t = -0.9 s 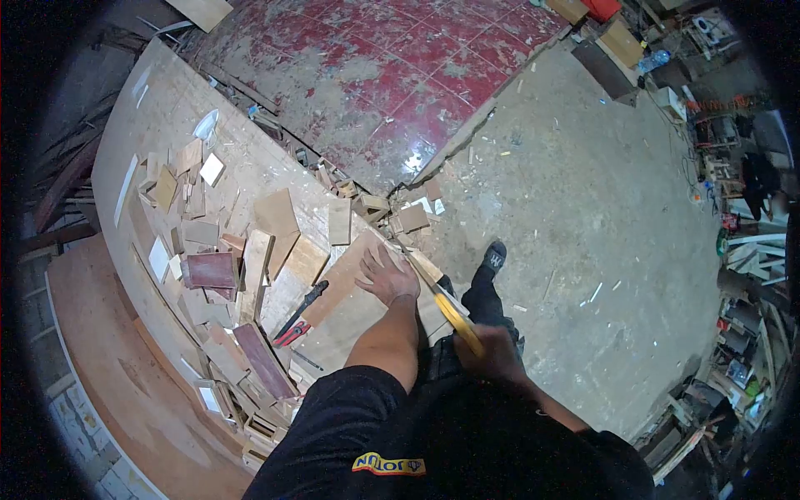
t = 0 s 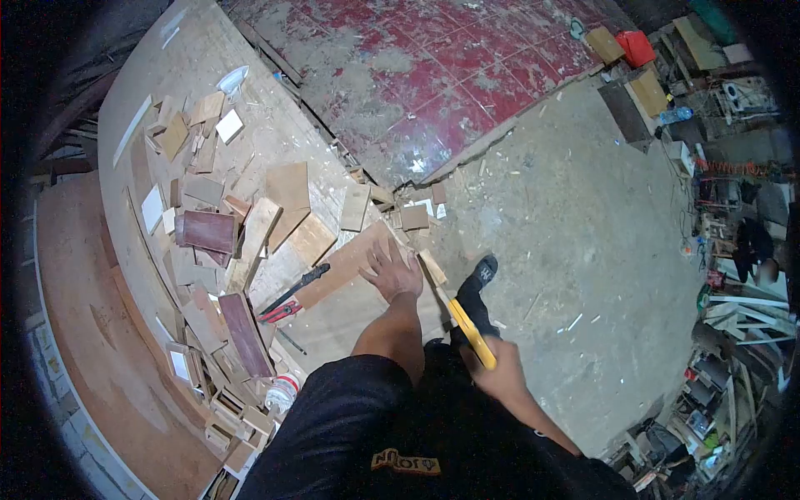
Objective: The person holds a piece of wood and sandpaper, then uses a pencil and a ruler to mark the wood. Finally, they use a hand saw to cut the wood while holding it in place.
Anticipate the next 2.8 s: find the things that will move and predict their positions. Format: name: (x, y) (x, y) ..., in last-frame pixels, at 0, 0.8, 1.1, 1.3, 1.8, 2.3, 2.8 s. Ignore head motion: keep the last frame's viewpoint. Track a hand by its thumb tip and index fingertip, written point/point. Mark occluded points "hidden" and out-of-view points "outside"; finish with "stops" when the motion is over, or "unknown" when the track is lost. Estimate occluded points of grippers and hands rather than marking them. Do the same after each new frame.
hand saw with yellow handle: (458, 314) (429, 281) (462, 320) (431, 273) (429, 277) stops
right hand: (459, 346)/(470, 351) (439, 307)/(448, 316) (466, 350)/(477, 359) (442, 306)/(452, 314) (440, 311)/(449, 315) (443, 315)/(451, 323) (436, 317)/(444, 314)

